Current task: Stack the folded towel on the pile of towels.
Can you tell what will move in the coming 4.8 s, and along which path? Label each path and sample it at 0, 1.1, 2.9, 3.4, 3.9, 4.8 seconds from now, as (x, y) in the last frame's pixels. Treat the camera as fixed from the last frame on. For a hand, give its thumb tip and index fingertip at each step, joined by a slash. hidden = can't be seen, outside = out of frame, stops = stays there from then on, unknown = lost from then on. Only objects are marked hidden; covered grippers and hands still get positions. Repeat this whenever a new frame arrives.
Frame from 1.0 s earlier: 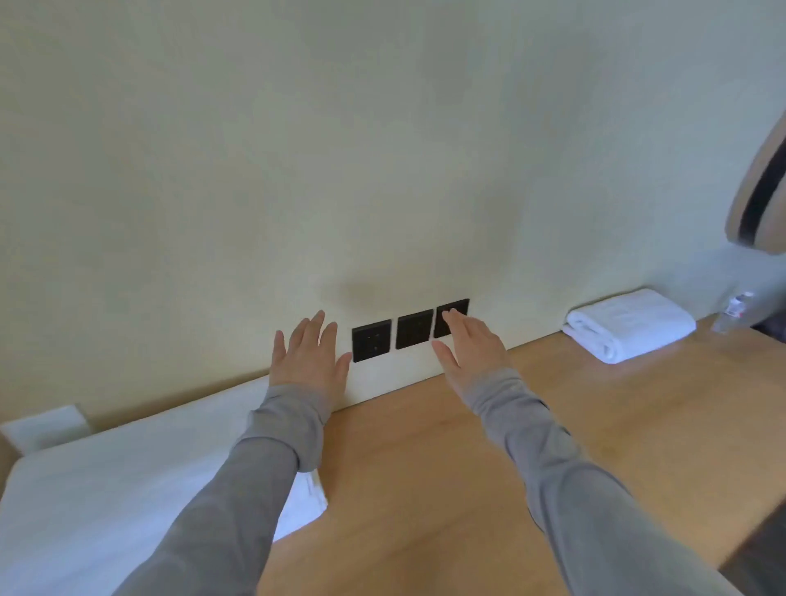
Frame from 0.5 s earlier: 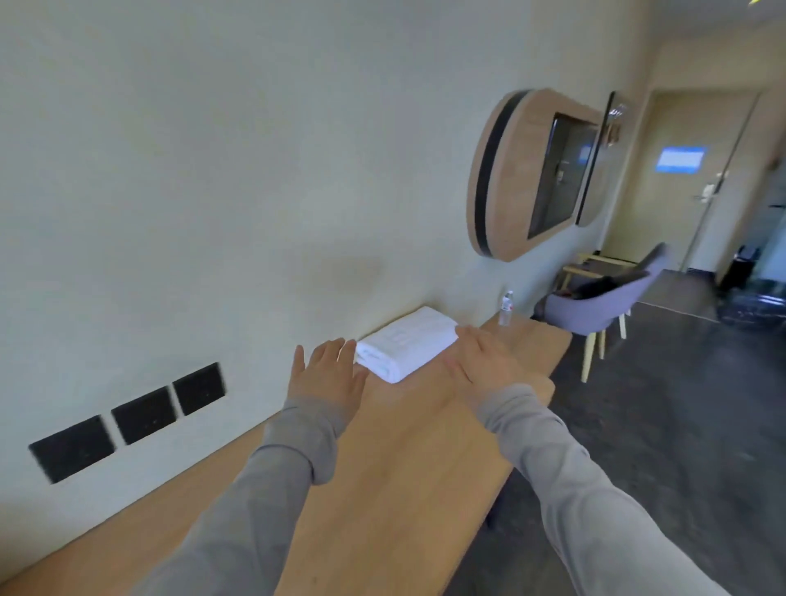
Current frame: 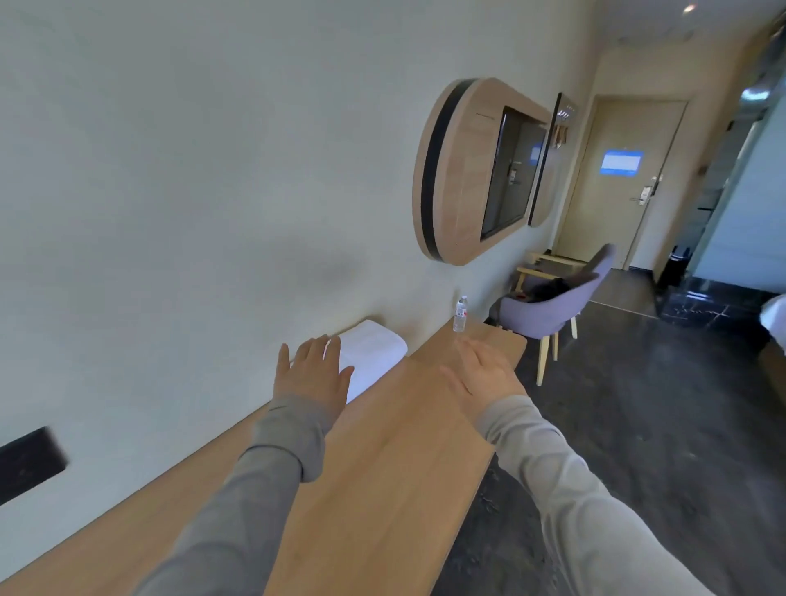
folded white towel: (364, 354) (347, 365) (278, 345) (34, 558) hidden hidden
left hand: (346, 360)/(336, 330) (357, 376)/(352, 386) unknown
right hand: (445, 369)/(457, 335) (407, 337)/(405, 334) (335, 304)/(335, 311) (176, 417)/(186, 427) unknown

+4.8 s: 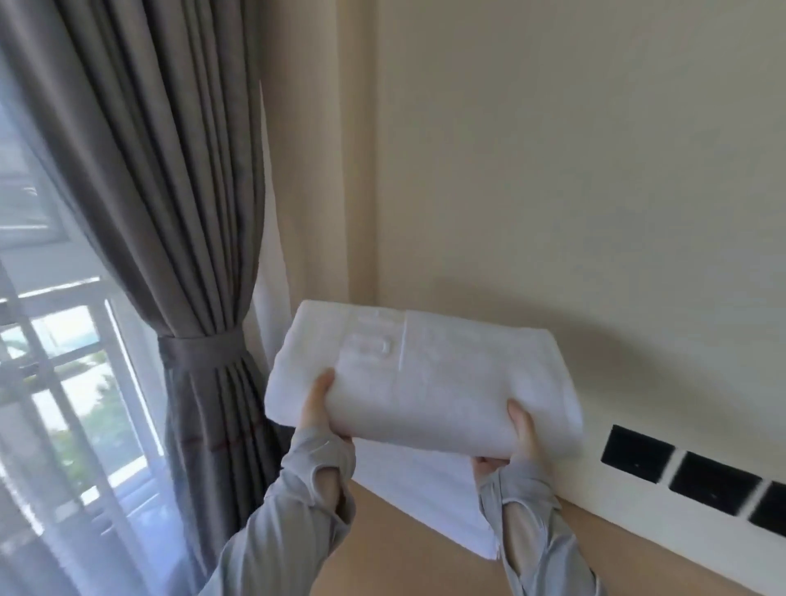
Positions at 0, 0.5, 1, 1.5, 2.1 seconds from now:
folded white towel: (422, 379) (433, 357) (425, 387) (427, 396) (428, 393)
left hand: (337, 367)/(334, 392) (373, 337)/(371, 352) (368, 374)/(354, 393) (357, 368)/(347, 383) (414, 364)/(417, 344)
right hand: (503, 398)/(495, 401) (480, 380)/(501, 401) (474, 409)/(522, 447) (499, 436)/(510, 447) (483, 383)/(502, 372)

